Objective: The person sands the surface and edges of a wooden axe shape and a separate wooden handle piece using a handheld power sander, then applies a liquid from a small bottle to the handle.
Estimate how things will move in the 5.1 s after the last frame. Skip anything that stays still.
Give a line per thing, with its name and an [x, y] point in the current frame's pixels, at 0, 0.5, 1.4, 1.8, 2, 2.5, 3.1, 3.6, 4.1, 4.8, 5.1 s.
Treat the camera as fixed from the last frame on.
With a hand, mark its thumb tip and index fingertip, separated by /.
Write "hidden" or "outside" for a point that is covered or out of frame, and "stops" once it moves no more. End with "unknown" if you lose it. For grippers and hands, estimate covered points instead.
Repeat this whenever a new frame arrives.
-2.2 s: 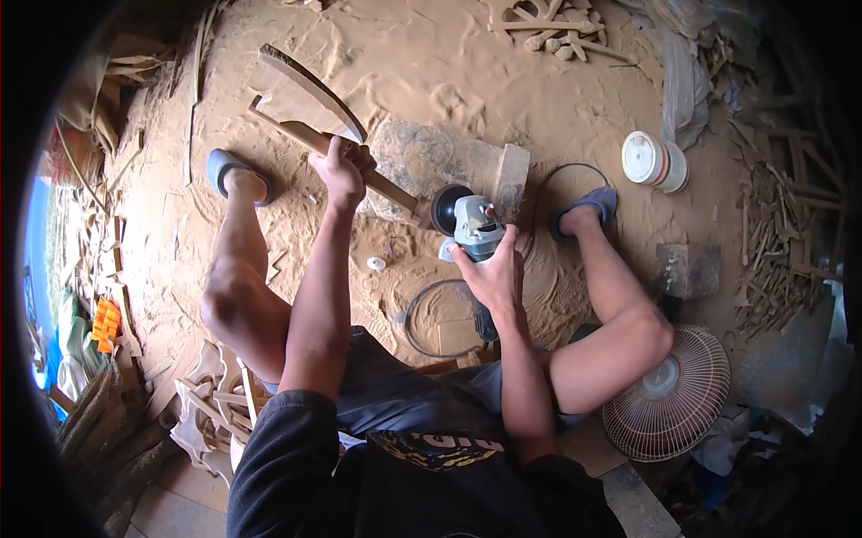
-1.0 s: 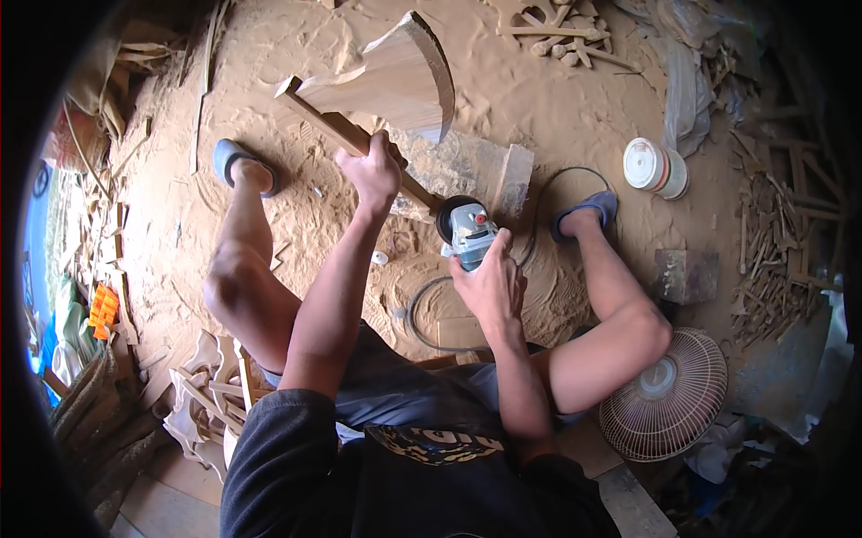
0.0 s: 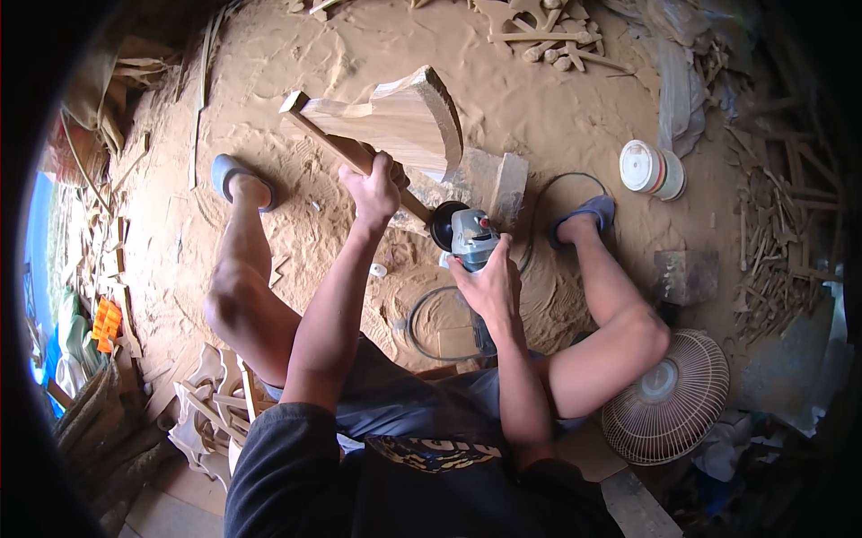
wooden axe: [350, 151] [355, 156] [350, 156] [339, 168] [337, 164] [341, 161] [357, 147] [309, 170] [320, 159] [312, 155] [302, 149]
handheld power sander: [474, 246] [472, 245] [473, 247] [478, 248] [471, 247] [468, 249] [495, 245] [509, 249] [489, 242] [499, 241] [513, 246]
left hand: [386, 152]/[380, 171] [388, 150]/[385, 174] [382, 159]/[375, 167] [371, 155]/[360, 177] [365, 152]/[356, 175] [387, 156]/[370, 170] [383, 145]/[374, 159] [340, 158]/[338, 179] [350, 149]/[353, 170] [347, 147]/[347, 166] [308, 131]/[312, 146]
right hand: [453, 259]/[504, 234] [456, 260]/[506, 234] [458, 265]/[505, 236] [462, 267]/[508, 240] [457, 267]/[503, 239] [453, 269]/[504, 238] [473, 255]/[512, 235] [497, 252]/[500, 230] [465, 250]/[512, 226] [476, 253]/[523, 229] [496, 243]/[525, 230]

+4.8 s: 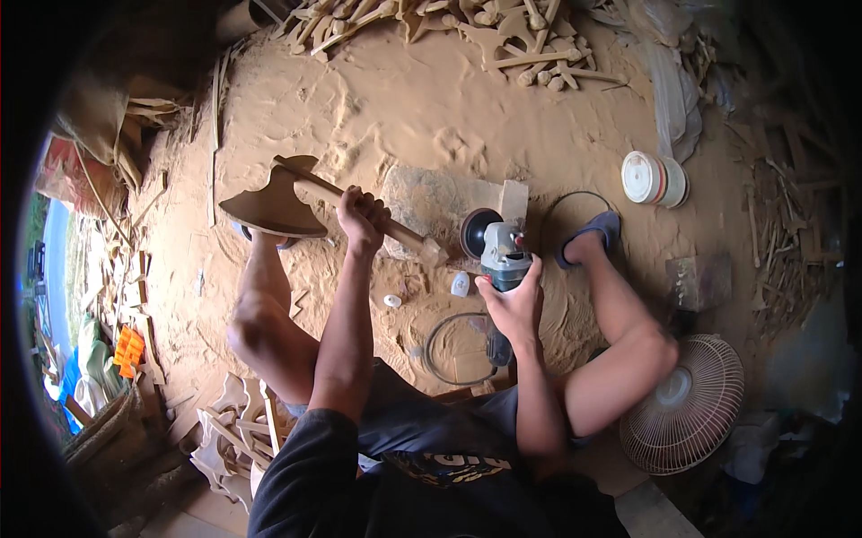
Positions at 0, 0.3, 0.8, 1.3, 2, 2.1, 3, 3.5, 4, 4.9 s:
wooden axe: [326, 192] [316, 187] [238, 148] [92, 309] [469, 185] [494, 189] [462, 241] [465, 225] [474, 233] [464, 242]
handheld power sander: [505, 266] [516, 270] [548, 292] [721, 386] [708, 294] [693, 288] [486, 248] [425, 256] [432, 271] [505, 224]
left hand: [358, 184]/[359, 202] [321, 170]/[326, 184] [284, 151]/[277, 164] [121, 345]/[155, 325] [463, 221]/[441, 206] [479, 219]/[463, 209] [390, 265]/[403, 271] [373, 271]/[390, 282] [387, 271]/[408, 288] [392, 268]/[406, 287]
right hand: [484, 279]/[528, 252] [499, 268]/[528, 253] [561, 282]/[544, 261] [770, 395]/[751, 332] [736, 289]/[721, 259] [716, 276]/[706, 248] [470, 259]/[477, 230] [413, 276]/[436, 221] [435, 291]/[436, 233] [500, 245]/[519, 193]

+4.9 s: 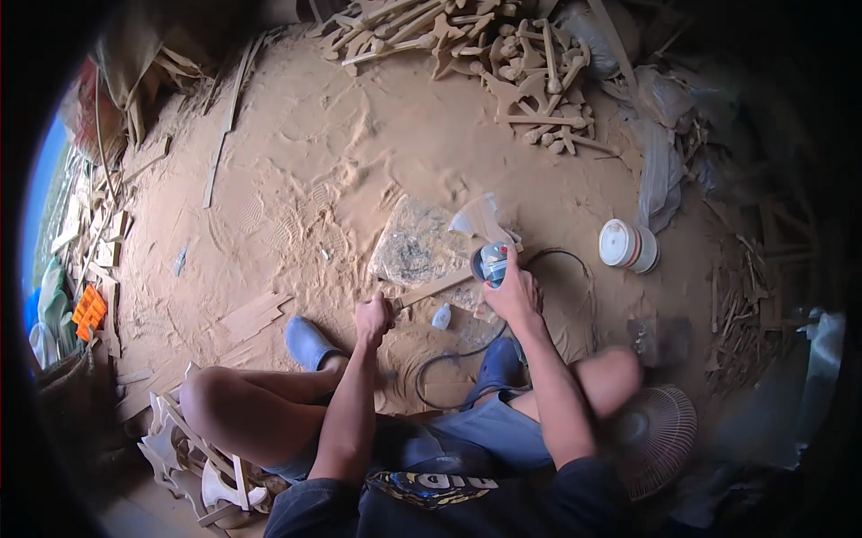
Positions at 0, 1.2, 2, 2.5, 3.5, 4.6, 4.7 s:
wooden axe: [451, 278] [449, 272] [461, 278] [471, 222] [473, 261] [430, 277] [437, 271]
handheld power sander: [496, 268] [508, 257] [527, 254] [598, 252] [441, 301] [460, 267] [480, 256]
left hand: [380, 292]/[391, 312] [357, 289]/[365, 307] [402, 305]/[390, 288] [412, 298]/[425, 289] [403, 298]/[410, 314] [369, 300]/[382, 320] [369, 300]/[382, 322]
right hand: [488, 286]/[512, 243] [499, 278]/[525, 241] [516, 265]/[548, 235] [576, 259]/[623, 228] [444, 322]/[447, 273] [459, 288]/[471, 242] [475, 273]/[491, 230]

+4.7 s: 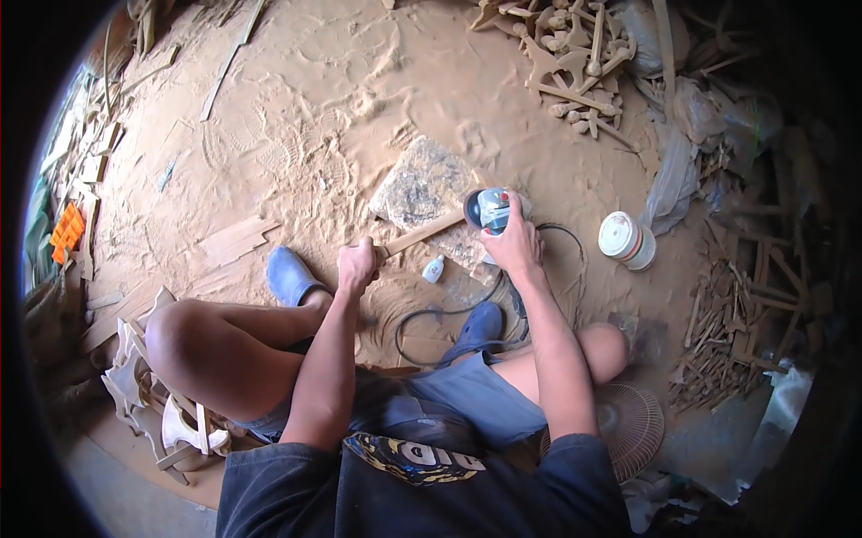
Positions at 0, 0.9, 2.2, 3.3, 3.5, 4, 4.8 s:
wooden axe: [447, 221] [459, 213] [444, 201] [411, 237] [414, 245] stops
handheld power sander: [497, 215] [519, 196] [540, 189] [522, 242] [484, 239] [466, 248] [462, 223]
left hand: [369, 238]/[377, 263] [364, 239]/[374, 260] [340, 232]/[356, 251] [421, 309]/[412, 325] [424, 313]/[416, 330] stops
right hand: [488, 232]/[514, 192] [510, 210]/[539, 179] [526, 205]/[560, 183] [496, 257]/[548, 222] [466, 260]/[509, 219] [452, 268]/[495, 224] [440, 240]/[485, 205]

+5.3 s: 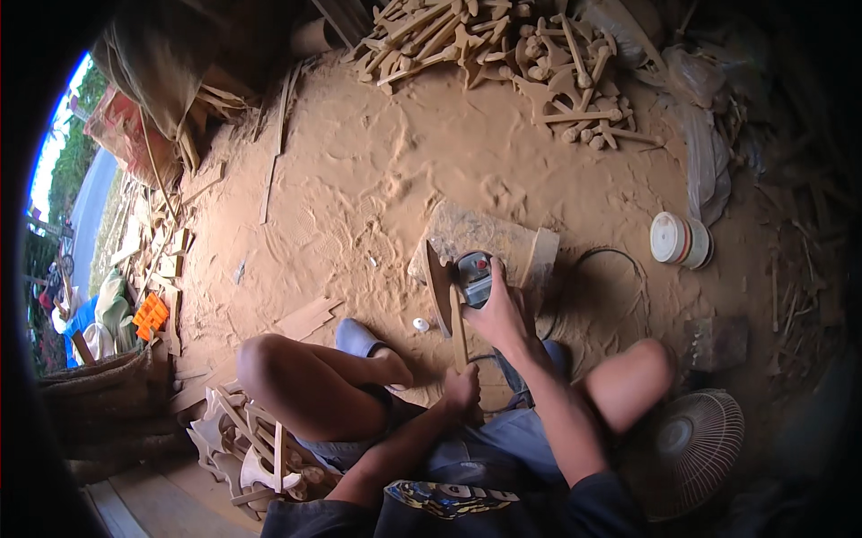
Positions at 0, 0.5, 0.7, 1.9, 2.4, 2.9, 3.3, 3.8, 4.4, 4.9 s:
wooden axe: [454, 309] [448, 311] [436, 312] [407, 274] [402, 277] [399, 270] [402, 261] [402, 263] [405, 250] [445, 228]
handheld power sander: [477, 282] [510, 292] [543, 279] [511, 276] [506, 277] [508, 277] [509, 277] [508, 283] [516, 285] [503, 296]
left hand: [475, 366]/[473, 378] [460, 361]/[463, 367] [378, 291]/[383, 287] [454, 268]/[467, 251] [457, 264]/[464, 250] [456, 269]/[465, 257] [453, 272]/[470, 261] [455, 270]/[471, 257] [451, 264]/[470, 253] [438, 264]/[456, 265]
right hand: [461, 304]/[494, 262] [496, 313]/[532, 267] [525, 297]/[569, 257] [496, 291]/[529, 248] [495, 292]/[522, 253] [497, 290]/[524, 251] [497, 293]/[521, 253] [497, 300]/[522, 257] [506, 304]/[531, 264] [495, 315]/[519, 271]

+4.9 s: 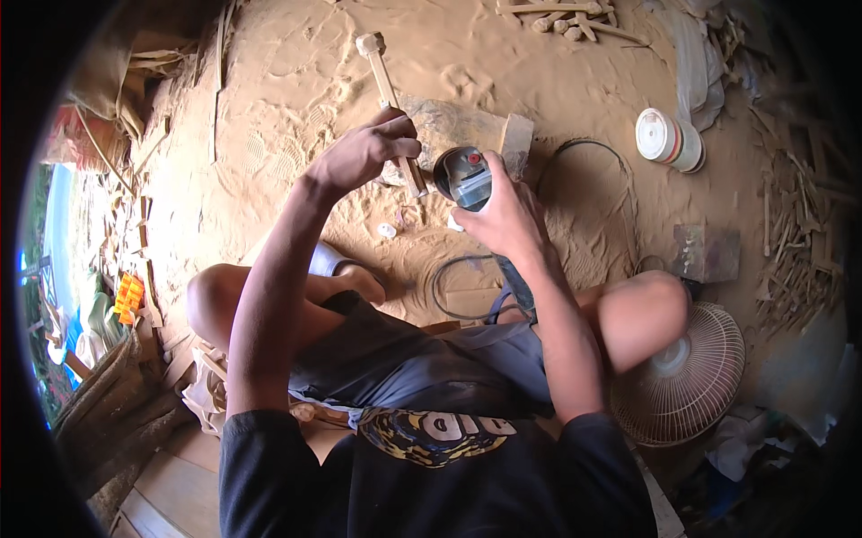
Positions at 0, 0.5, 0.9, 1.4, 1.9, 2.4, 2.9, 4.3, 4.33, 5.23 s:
wooden axe: [395, 114] [392, 113] [392, 109] [384, 107] [418, 112] [483, 139] [482, 132] [461, 142] [458, 142] [483, 168]
handheld power sander: [473, 187] [456, 192] [447, 172] [453, 188] [510, 184] [480, 179] [475, 178] [495, 168] [496, 166] [534, 160]
left hand: [391, 156]/[411, 155] [378, 158]/[406, 154] [400, 161]/[410, 164] [389, 160]/[402, 160] [406, 172]/[437, 131] [421, 147]/[459, 122] [454, 139]/[495, 117] [441, 140]/[456, 127] [437, 139]/[453, 125] [436, 167]/[445, 155]
right hand: [465, 210]/[490, 158] [452, 215]/[472, 161] [438, 195]/[462, 142] [449, 210]/[469, 159] [496, 208]/[530, 154] [467, 207]/[493, 158] [463, 200]/[488, 152] [478, 184]/[510, 146] [481, 182]/[515, 144] [514, 172]/[552, 164]

